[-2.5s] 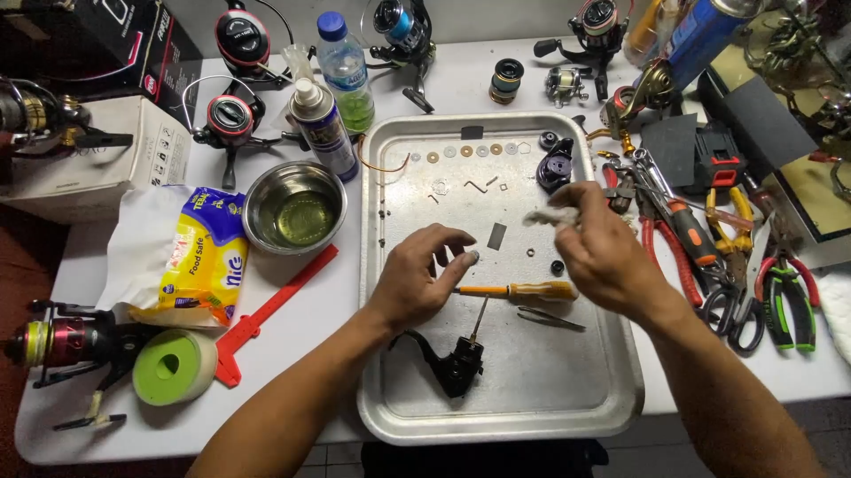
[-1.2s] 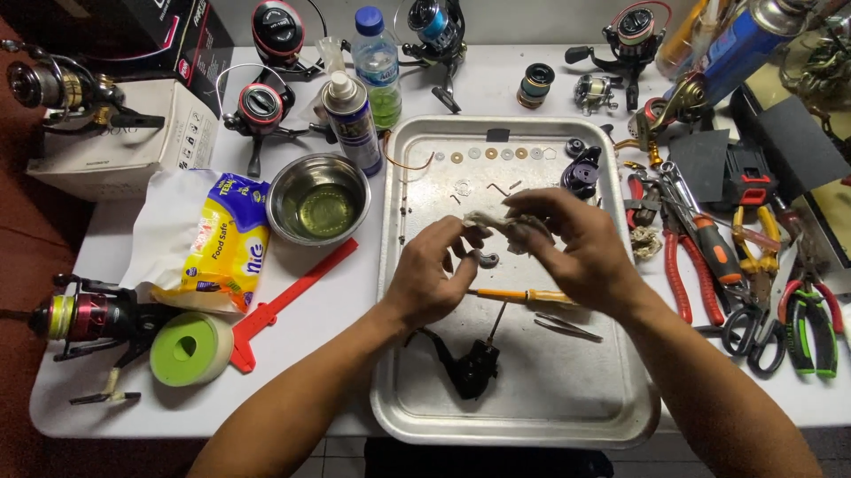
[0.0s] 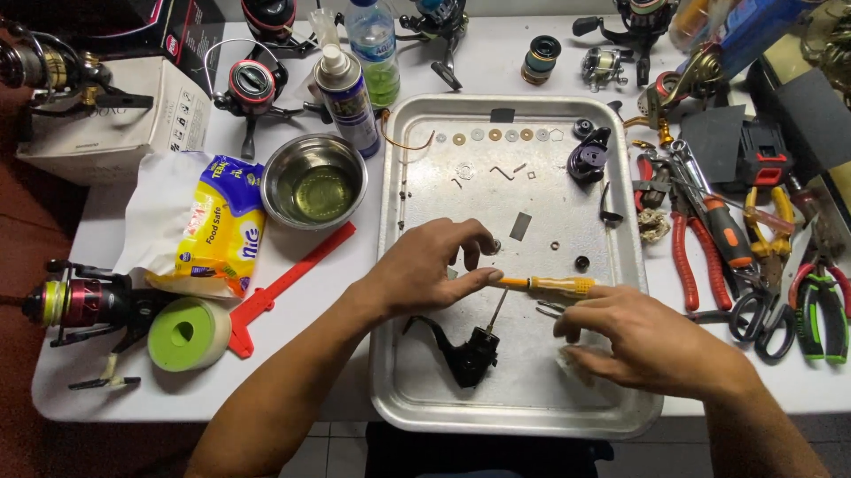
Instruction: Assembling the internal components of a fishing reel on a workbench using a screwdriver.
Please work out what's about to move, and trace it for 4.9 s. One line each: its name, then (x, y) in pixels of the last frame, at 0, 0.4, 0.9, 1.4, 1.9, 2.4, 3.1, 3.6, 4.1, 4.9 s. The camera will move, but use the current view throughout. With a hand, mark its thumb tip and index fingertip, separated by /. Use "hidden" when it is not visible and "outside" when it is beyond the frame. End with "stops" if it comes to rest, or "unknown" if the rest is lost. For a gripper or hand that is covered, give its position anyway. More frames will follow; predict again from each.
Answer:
black fishing reel body: (471, 357) (471, 357) (473, 345) (495, 250) (490, 242) (495, 244) (486, 231) (482, 232) (493, 241) (495, 254)
crumpled white tissue: (574, 365) (580, 387) stops
left hand: (499, 280)/(491, 258) (484, 241)/(474, 227) (498, 258)/(497, 238) (498, 240)/(488, 215) (506, 259)/(506, 225) (504, 260)/(509, 223) (493, 242)/(500, 223) (483, 243)/(502, 237) (501, 275)/(505, 222) (514, 272)/(513, 224)
right hand: (562, 359)/(558, 346) (498, 353)/(470, 335) (504, 350)/(488, 325) (510, 270)/(510, 240) (515, 266)/(513, 227) (521, 269)/(519, 231) (550, 257)/(547, 194) (517, 260)/(513, 253) (528, 257)/(517, 242) (531, 265)/(534, 180)

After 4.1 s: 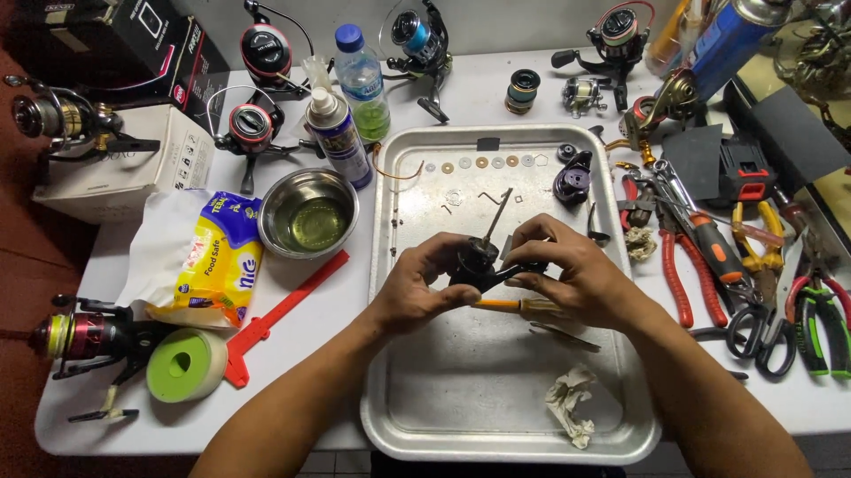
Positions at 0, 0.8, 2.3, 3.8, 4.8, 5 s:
black fishing reel body: (475, 263) (475, 276) (462, 267) (456, 264) (450, 254) (451, 258)
crumpled white tissue: (570, 404) (570, 404) (570, 404) (486, 268) (473, 266) (477, 263)
left hand: (483, 296)/(486, 244) (496, 292)/(491, 246) (441, 229)/(471, 236) (434, 227)/(468, 240) (425, 220)/(468, 233) (428, 222)/(466, 235)
right hand: (512, 278)/(500, 264) (514, 285)/(511, 204) (512, 256)/(508, 225) (496, 268)/(501, 255) (489, 272)/(476, 272) (497, 267)/(479, 257)

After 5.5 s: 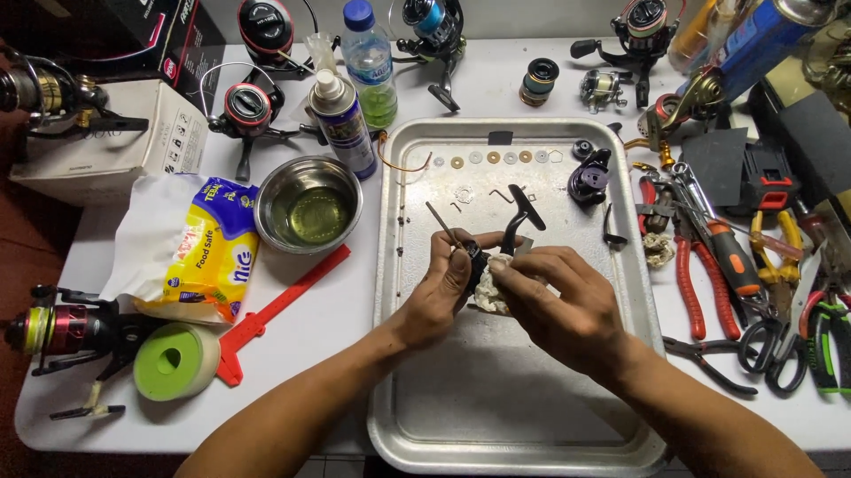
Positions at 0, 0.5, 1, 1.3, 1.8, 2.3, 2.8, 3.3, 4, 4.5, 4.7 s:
black fishing reel body: (477, 264) (478, 266) (476, 262) (464, 256) (458, 247) (456, 249) (463, 255) (468, 265) (481, 266) (465, 260) (448, 247)
crumpled white tissue: (492, 285) (485, 293) (499, 282) (495, 285) (507, 274) (510, 277) (490, 275) (487, 281) (493, 279) (503, 387) (499, 381)
yellow-orange screwdriver: (516, 314) (516, 314) (516, 314) (516, 314) (516, 314) (516, 314) (516, 314) (516, 314) (516, 314) (516, 314) (539, 308)
left hand: (467, 249)/(481, 239) (475, 254)/(485, 242) (455, 235)/(470, 229) (496, 276)/(466, 230) (479, 270)/(458, 232) (474, 270)/(454, 237) (486, 270)/(468, 217) (481, 304)/(477, 237) (467, 278)/(489, 245) (442, 245)/(460, 234) (429, 228)/(442, 216)
right hand: (503, 278)/(489, 266) (494, 283)/(485, 278) (511, 272)/(505, 274) (510, 272)/(497, 271) unknown

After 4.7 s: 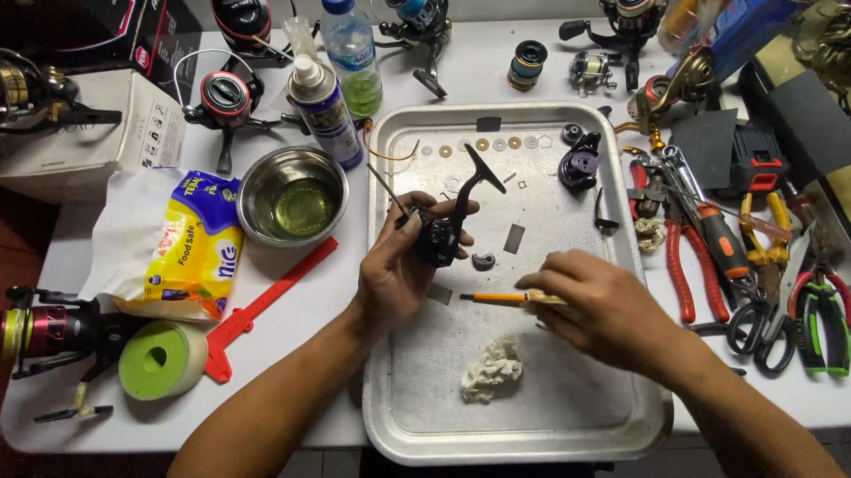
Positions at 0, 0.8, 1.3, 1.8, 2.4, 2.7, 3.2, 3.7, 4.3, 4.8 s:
black fishing reel body: (436, 239) (432, 237) (435, 256) (428, 253) (442, 254) (446, 255) (450, 257) (450, 257) (438, 249) (436, 247)
yellow-orange screwdriver: (527, 299) (547, 221) (529, 272) (530, 260) (531, 256) (533, 257) (537, 257) (535, 260) (520, 261) (515, 259)
left hand: (417, 220)/(430, 207) (399, 205)/(450, 185) (403, 217)/(464, 247) (399, 214)/(455, 224) (423, 225)/(461, 231) (434, 233)/(461, 235) (438, 232)/(466, 236) (450, 239)/(472, 240) (452, 240)/(461, 241) (448, 231)/(464, 232)
right hand: (530, 308)/(522, 287) (550, 243)/(539, 219) (544, 298)/(529, 268) (546, 281)/(531, 251) (542, 276)/(529, 246) (544, 274)/(532, 247) (548, 273)/(535, 248) (549, 275)/(539, 250) (528, 283)/(518, 257) (531, 263)/(511, 253)

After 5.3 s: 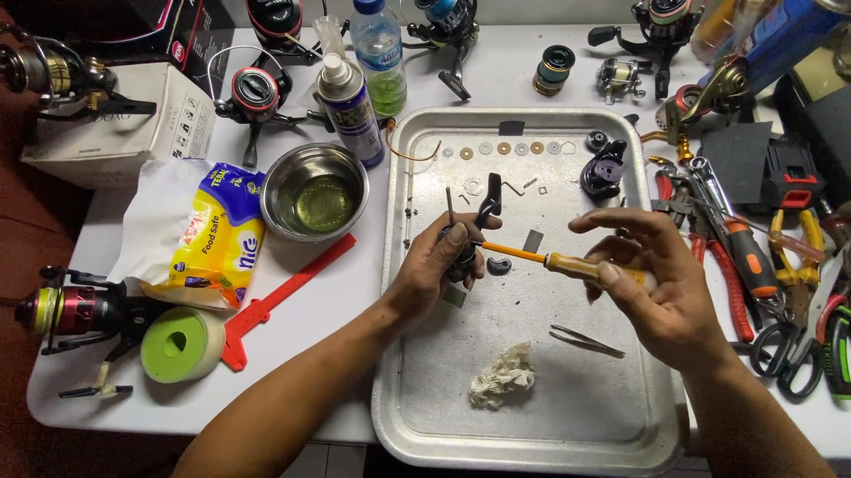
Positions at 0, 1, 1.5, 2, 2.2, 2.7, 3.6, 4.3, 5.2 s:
black fishing reel body: (460, 252) (455, 251) (453, 253) (452, 253) (451, 253) (454, 252) (443, 246) (439, 248) (435, 245)
yellow-orange screwdriver: (558, 263) (552, 256) (579, 261) (561, 265) (560, 264) (559, 266) (527, 277) (528, 281) (527, 269)
left hand: (462, 230)/(481, 238) (458, 221)/(476, 233) (460, 223)/(472, 231) (456, 222)/(473, 225) (456, 223)/(476, 227) (458, 228)/(480, 230) (454, 225)/(476, 209) (451, 231)/(477, 215) (443, 217)/(468, 206)
right hand: (601, 270)/(598, 225) (586, 272)/(599, 240) (622, 266)/(623, 256) (586, 269)/(594, 263) (586, 269)/(594, 263) (585, 268)/(595, 264) (544, 292)/(536, 279) (543, 319)/(557, 276) (547, 293)/(549, 262)

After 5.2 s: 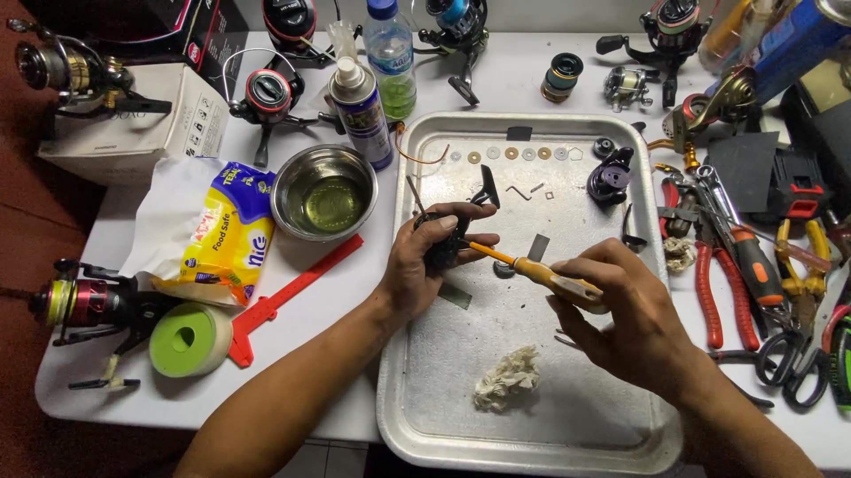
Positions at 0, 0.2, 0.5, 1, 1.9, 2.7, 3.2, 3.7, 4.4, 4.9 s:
black fishing reel body: (443, 246) (447, 247) (454, 250) (459, 253) (462, 256) (460, 252) stops
yellow-orange screwdriver: (533, 271) (539, 269) (565, 264) (549, 273) (546, 276) (546, 272) (542, 267) (545, 263) (546, 258) (550, 257)
left hand: (451, 218)/(475, 208) (457, 220)/(481, 213) (437, 206)/(475, 234) (435, 202)/(487, 247) (457, 214)/(486, 240) (453, 209)/(483, 235) (446, 201)/(479, 228) stops
right hand: (553, 295)/(556, 264) (561, 301)/(568, 260) (611, 273)/(609, 257) (583, 282)/(585, 265) (572, 293)/(569, 275) (630, 286)/(594, 248) (595, 275)/(577, 244) (580, 271)/(584, 222) (609, 244)/(581, 220) (587, 262)/(592, 209)

